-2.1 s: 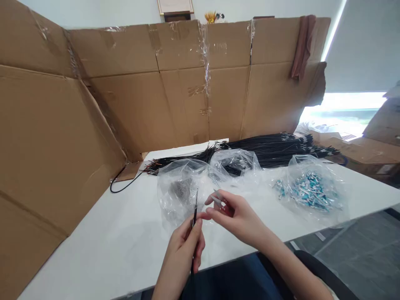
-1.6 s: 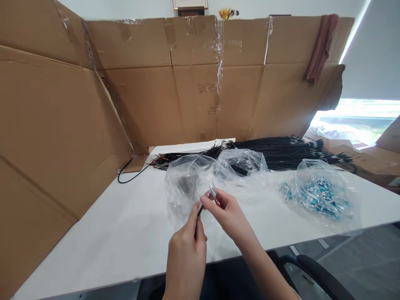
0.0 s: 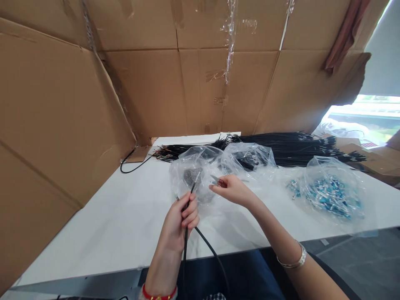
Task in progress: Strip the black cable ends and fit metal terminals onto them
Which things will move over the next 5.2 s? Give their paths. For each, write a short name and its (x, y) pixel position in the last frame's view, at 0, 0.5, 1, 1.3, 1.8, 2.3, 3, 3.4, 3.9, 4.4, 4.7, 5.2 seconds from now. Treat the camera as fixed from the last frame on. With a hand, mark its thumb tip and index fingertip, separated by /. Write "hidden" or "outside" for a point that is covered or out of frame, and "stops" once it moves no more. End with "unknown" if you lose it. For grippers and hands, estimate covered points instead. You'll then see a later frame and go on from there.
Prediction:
black cable: (199, 232) (198, 233) (201, 220) (203, 213) (203, 220) (198, 231) (195, 227) (196, 232) (204, 236) (206, 221) (208, 228) (195, 250)
red thread snips: (220, 182) (211, 186) (208, 186) (209, 187) (211, 185) (210, 187) (212, 174) (225, 173) (229, 187) (247, 221) (257, 237) (231, 185)
left hand: (191, 193)/(194, 200) (194, 197)/(194, 200) (198, 186)/(197, 191) (198, 182)/(200, 187) (200, 183)/(203, 190) (203, 187)/(203, 198) (196, 188)/(199, 195) (199, 191)/(202, 200) (209, 205)/(210, 199) (212, 224)/(216, 214) (213, 229)/(219, 220) (191, 201)/(197, 203)
right hand: (210, 187)/(226, 189) (202, 193)/(216, 194) (195, 196)/(215, 193) (201, 196)/(215, 193) (206, 197)/(220, 191) (204, 201)/(219, 193) (206, 185)/(220, 183) (226, 181)/(233, 182) (215, 191)/(208, 192) (218, 221)/(212, 218) (216, 233)/(216, 229) (215, 186)/(211, 187)

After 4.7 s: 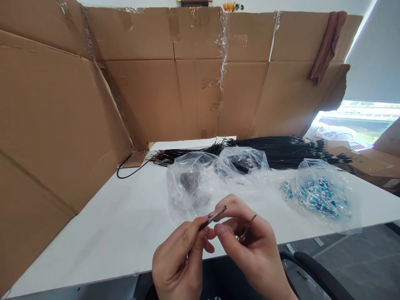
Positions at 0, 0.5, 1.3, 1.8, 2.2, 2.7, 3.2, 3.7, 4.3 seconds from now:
black cable: (203, 226) (192, 248) (193, 204) (195, 210) (196, 202) (192, 204) (188, 202) (189, 204) (182, 216)
red thread snips: (245, 232) (225, 187) (211, 180) (215, 179) (219, 171) (206, 189) (211, 189) (207, 185) (204, 194)
left hand: (208, 228)/(212, 218) (188, 203)/(194, 205) (196, 208)/(201, 209) (199, 212)/(203, 213) (197, 206)/(200, 224) (194, 208)/(195, 226) (194, 205)/(193, 225) (194, 205)/(191, 228) (190, 202)/(184, 219)
right hand: (210, 230)/(209, 226) (210, 188)/(207, 190) (194, 185)/(202, 192) (198, 184)/(206, 194) (207, 170)/(212, 178) (200, 195)/(208, 198) (202, 196)/(216, 196) (202, 196)/(215, 198) (198, 207)/(212, 200)

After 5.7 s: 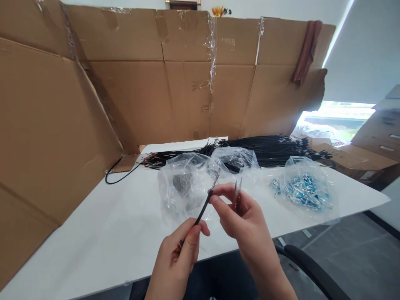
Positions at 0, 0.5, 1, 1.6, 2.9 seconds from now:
black cable: (199, 219) (208, 228) (208, 227) (204, 221) (198, 218)
red thread snips: (238, 197) (258, 211) (257, 214) (259, 223) (247, 220)
left hand: (201, 223)/(207, 241) (211, 233)/(214, 249) (209, 230)/(213, 232) (205, 226)/(209, 224) (198, 222)/(205, 221)
right hand: (210, 196)/(210, 196) (226, 205)/(223, 207) (226, 215)/(227, 216) (221, 220)/(223, 215) (212, 213)/(213, 209)

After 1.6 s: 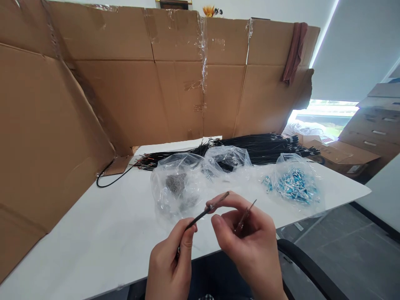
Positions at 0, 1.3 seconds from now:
red thread snips: (242, 222) (232, 219)
right hand: (207, 221)/(208, 217) (199, 214)/(200, 211)

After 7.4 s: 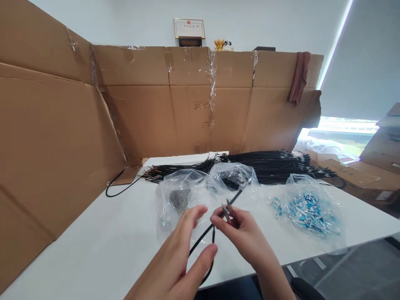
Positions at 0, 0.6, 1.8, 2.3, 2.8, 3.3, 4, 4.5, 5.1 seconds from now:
black cable: (209, 229) (196, 233) (189, 232) (191, 232) (188, 265) (189, 260) (189, 264) (189, 258) (200, 254)
red thread snips: (229, 216) (219, 201) (212, 228) (214, 232) (222, 255) (221, 258) (221, 269) (220, 273) (223, 265)
right hand: (212, 217)/(212, 223) (205, 201)/(206, 210) (192, 223)/(191, 219) (195, 224)/(194, 230) (191, 251)/(188, 253) (190, 261)/(190, 259) (194, 264)/(189, 263) (193, 260)/(189, 261) (192, 255)/(197, 258)

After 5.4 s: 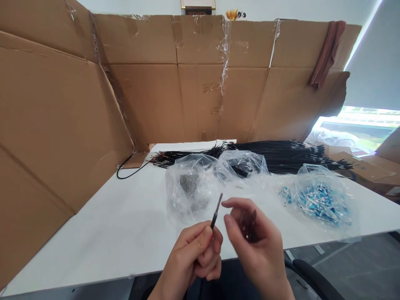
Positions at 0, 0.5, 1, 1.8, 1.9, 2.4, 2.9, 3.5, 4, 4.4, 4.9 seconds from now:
black cable: (213, 223) (203, 215) (182, 243) (181, 227) (182, 227) (196, 200) (198, 202) (188, 230) (190, 236) (195, 242) (196, 243)
red thread snips: (249, 226) (218, 207) (206, 200) (208, 189) (210, 186) (211, 189) (209, 191) (207, 190) (211, 187) (210, 191) (206, 193)
left hand: (211, 223)/(214, 253) (203, 213)/(206, 236) (197, 208)/(198, 226) (194, 195)/(197, 200) (195, 195)/(198, 200) (204, 197)/(204, 206) (208, 200)/(206, 210) (205, 191)/(204, 202) (200, 195)/(201, 198) (200, 198)/(201, 196) (201, 199)/(204, 207)
right hand: (224, 217)/(222, 212) (214, 212)/(227, 223) (198, 210)/(217, 210) (202, 201)/(216, 196) (204, 200)/(218, 195) (207, 199)/(220, 198) (202, 201)/(216, 204) (200, 205)/(215, 195) (205, 197)/(217, 198) (201, 199)/(214, 200) (195, 204)/(213, 202)

